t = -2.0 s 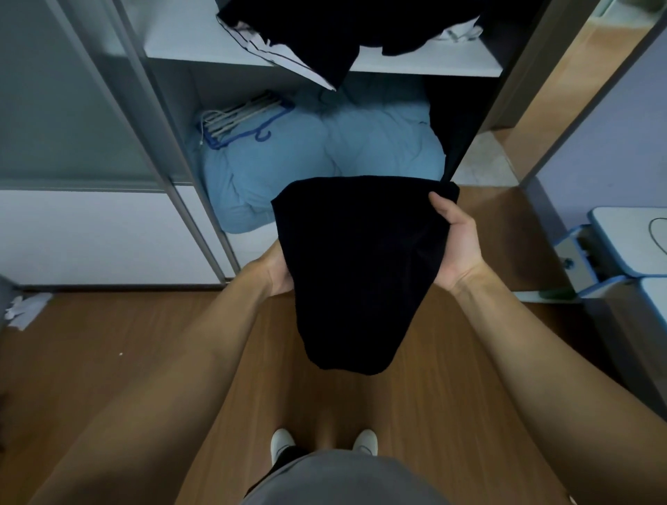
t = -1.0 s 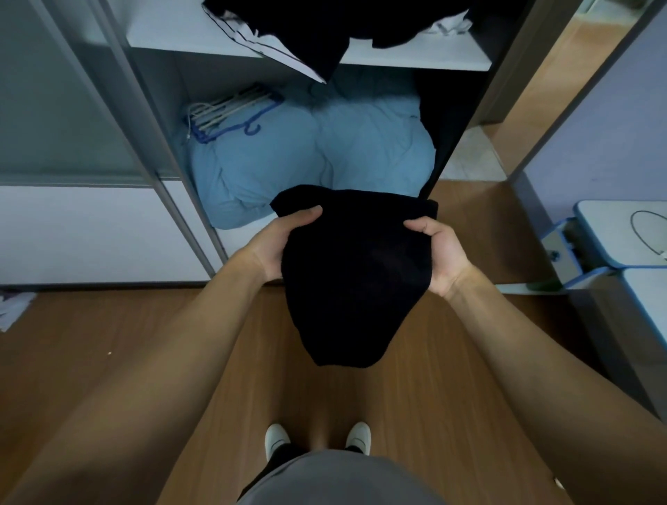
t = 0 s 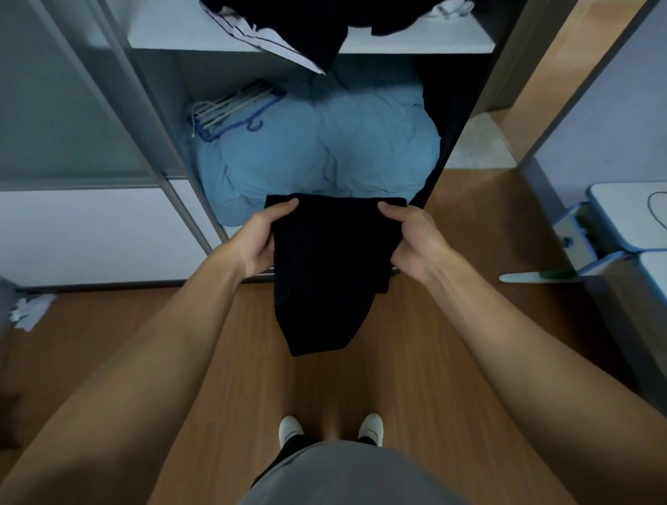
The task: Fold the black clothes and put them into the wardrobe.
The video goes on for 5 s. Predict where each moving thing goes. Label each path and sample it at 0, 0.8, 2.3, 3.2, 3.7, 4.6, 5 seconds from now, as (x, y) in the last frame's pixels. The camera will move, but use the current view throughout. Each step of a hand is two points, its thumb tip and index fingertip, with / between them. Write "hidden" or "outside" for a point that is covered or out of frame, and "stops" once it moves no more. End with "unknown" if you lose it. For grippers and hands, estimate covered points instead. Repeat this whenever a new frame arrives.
plain black trousers: (329, 266) (322, 270) (343, 253) (358, 247) (346, 226) (294, 272) (287, 248)
left hand: (300, 201)/(317, 211) (282, 192)/(280, 178) (298, 214)/(301, 199) (318, 207)/(315, 202) (288, 175)/(297, 191) (287, 197)/(288, 210) (260, 247)/(233, 200)
right hand: (373, 207)/(363, 204) (361, 211)/(351, 201) (379, 195)/(382, 194) (379, 178)/(375, 179) (377, 210)/(373, 202) (339, 218)/(335, 220) (317, 222)/(308, 224)

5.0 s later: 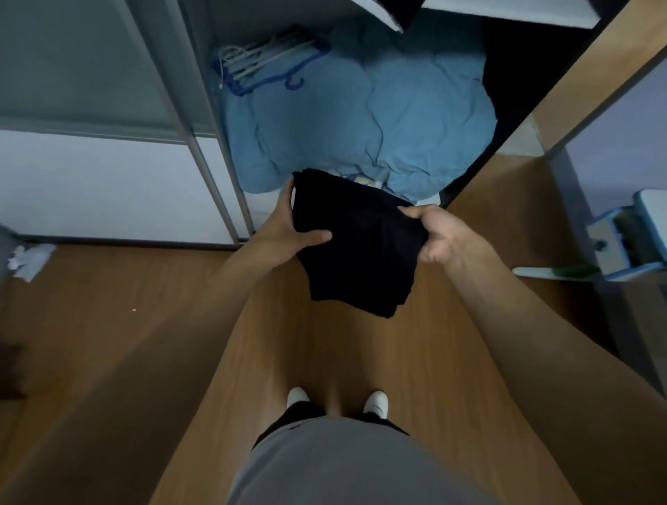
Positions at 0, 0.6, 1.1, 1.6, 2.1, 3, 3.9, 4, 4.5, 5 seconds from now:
plain black trousers: (360, 242) (305, 220) (335, 205) (361, 42) outside outside outside outside stops
black trousers with white waistband lining: (394, 10) (394, 10) (394, 10) (394, 10) (394, 10) (394, 10) (394, 10) (394, 10) outside outside
left hand: (335, 239)/(300, 178) (299, 192)/(287, 144) (296, 170)/(299, 152) (346, 35)/(338, 15) outside outside outside outside outside outside
right hand: (395, 215)/(385, 217) (358, 232)/(360, 212) (369, 153)/(366, 146) (429, 21)/(363, 82) outside outside outside outside outside outside

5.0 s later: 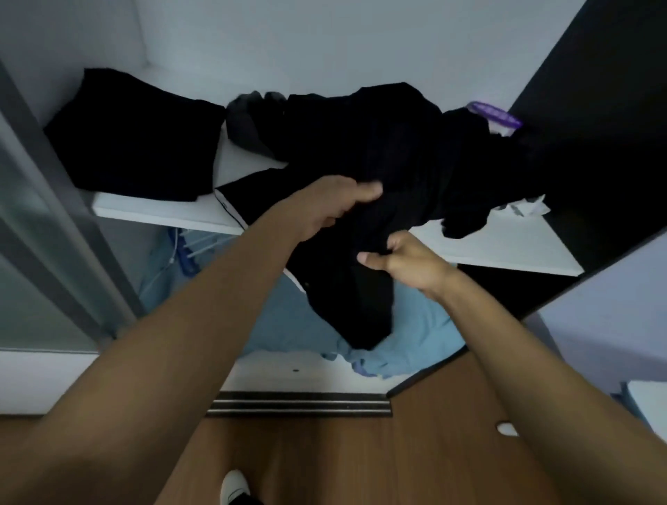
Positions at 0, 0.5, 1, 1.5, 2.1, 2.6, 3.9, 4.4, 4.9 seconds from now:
black trousers with white waistband lining: (360, 224) (461, 374) outside outside outside outside outside outside outside
left hand: (382, 187)/(366, 192) (407, 346)/(429, 345) (340, 468)/(363, 463) outside outside outside outside outside outside
right hand: (359, 258)/(364, 263) (465, 287)/(415, 303) (397, 379)/(376, 378) outside outside outside outside outside outside

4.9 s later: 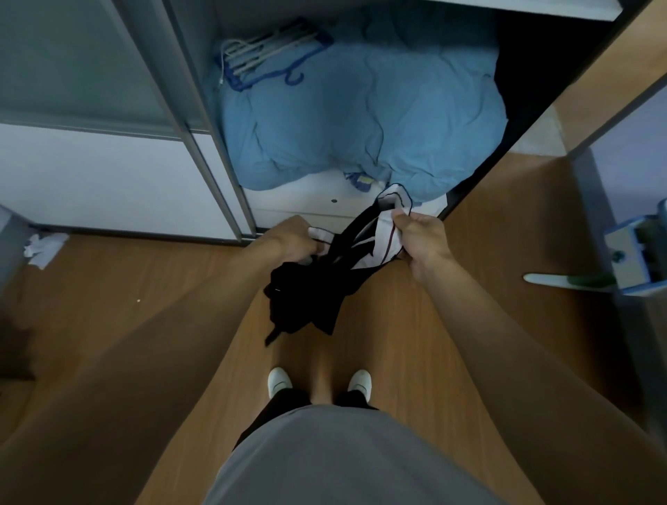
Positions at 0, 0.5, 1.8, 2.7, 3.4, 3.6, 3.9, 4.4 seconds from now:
black trousers with white waistband lining: (331, 269) (340, 265) (357, 289) (324, 256) (346, 262) (355, 267) (345, 266) (328, 247)
left hand: (325, 248)/(320, 251) (335, 227)/(340, 233) (355, 240)/(343, 242) (335, 197)/(305, 201) (335, 234)/(332, 221) (345, 216)/(339, 221) (362, 208)/(347, 212) (344, 202)/(337, 195)
right hand: (393, 212)/(387, 225) (372, 228)/(363, 239) (367, 252)/(378, 258) (361, 222)/(372, 234) (342, 203)/(345, 211) (359, 204)/(377, 190) (377, 215)/(383, 202) (375, 206)/(392, 215)

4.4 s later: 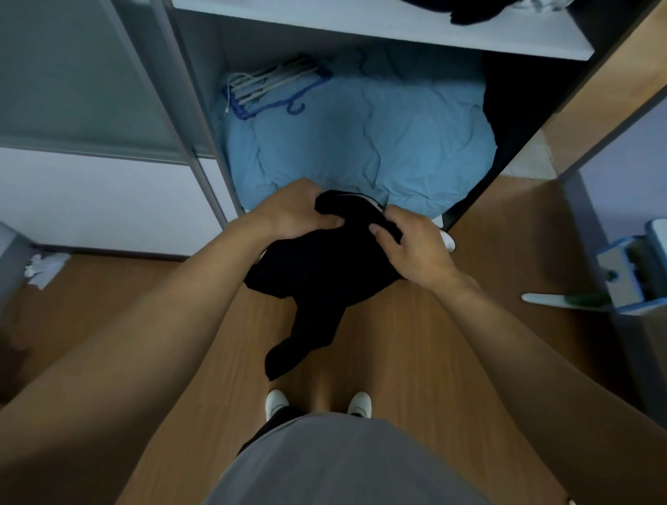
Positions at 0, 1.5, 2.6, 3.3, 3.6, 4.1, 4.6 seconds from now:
black trousers with white waistband lining: (328, 266) (309, 269) (340, 259) (352, 224) (346, 240) (349, 249) (362, 258)
left hand: (343, 223)/(337, 216) (272, 206)/(291, 206) (323, 199)/(319, 181) (323, 161)/(327, 165) (299, 152)/(322, 168) (310, 146)/(332, 169) (331, 199)/(336, 193)
right hand: (372, 226)/(388, 235) (370, 244)/(353, 248) (379, 200)/(346, 190) (420, 134)/(398, 141) (396, 195)/(385, 192) (402, 201)/(385, 199) (421, 203)/(403, 200)

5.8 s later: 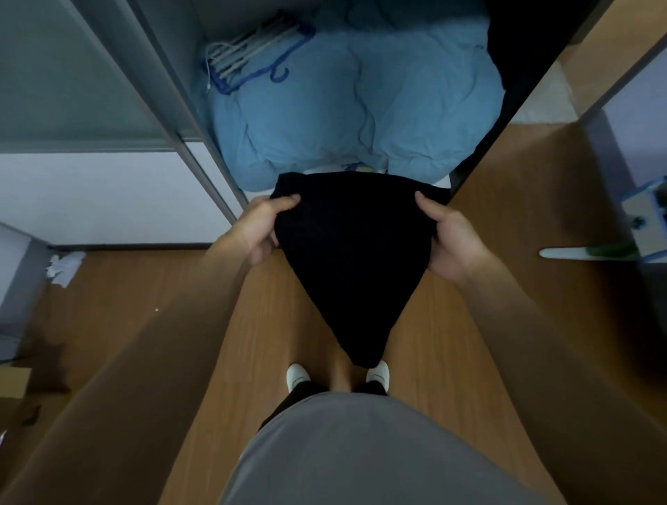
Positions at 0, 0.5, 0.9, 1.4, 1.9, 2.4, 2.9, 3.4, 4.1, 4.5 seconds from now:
black trousers with white waistband lining: (357, 255) (348, 237) (347, 253) (339, 261) (320, 250) (279, 241) (268, 220) (273, 196) (311, 209) (341, 221)
left hand: (305, 197)/(310, 197) (293, 185)/(316, 197) (311, 178)/(323, 184) (294, 189)/(307, 200) (279, 206)/(275, 213) (222, 168)/(236, 177) (207, 152)/(217, 138) (208, 110)/(222, 88) (282, 109)/(279, 146) (288, 178)/(269, 171)
right hand: (410, 192)/(391, 196) (397, 205)/(377, 205) (390, 215)/(381, 208) (387, 205)/(373, 210) (356, 206)/(346, 206) (328, 182)/(321, 185) (313, 149)/(307, 154) (327, 134)/(322, 118) (368, 145)/(369, 134) (402, 142)/(401, 134)

